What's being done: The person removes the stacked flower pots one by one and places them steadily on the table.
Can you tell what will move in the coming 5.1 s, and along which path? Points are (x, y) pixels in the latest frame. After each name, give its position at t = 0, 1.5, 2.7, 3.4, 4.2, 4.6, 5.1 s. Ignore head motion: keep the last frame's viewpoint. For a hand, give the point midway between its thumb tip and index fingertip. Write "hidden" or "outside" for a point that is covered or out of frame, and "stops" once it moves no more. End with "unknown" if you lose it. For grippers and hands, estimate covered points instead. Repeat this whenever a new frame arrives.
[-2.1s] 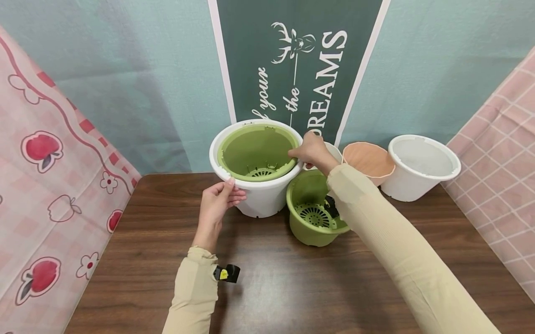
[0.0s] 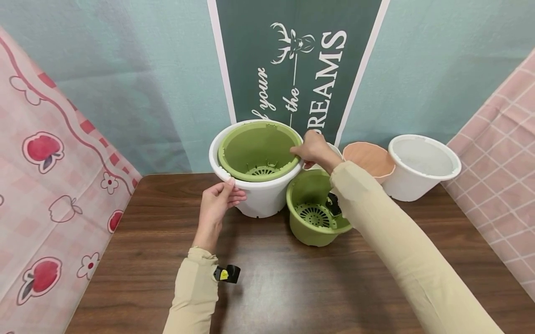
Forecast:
right hand: (302, 154) (307, 153) (303, 148) (301, 149) (300, 146) (300, 141) (303, 131)

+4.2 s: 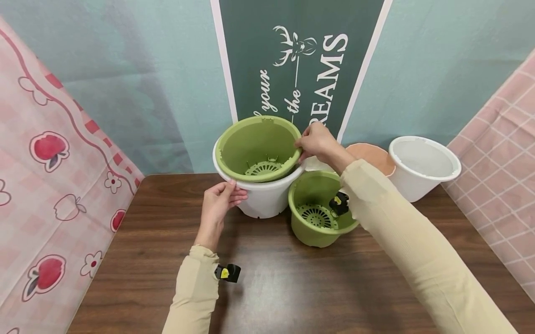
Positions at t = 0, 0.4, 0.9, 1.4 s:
large green plastic flower pot: (259, 152) (260, 149) (260, 144) (264, 136)
right hand: (301, 147) (302, 142) (304, 133) (312, 120)

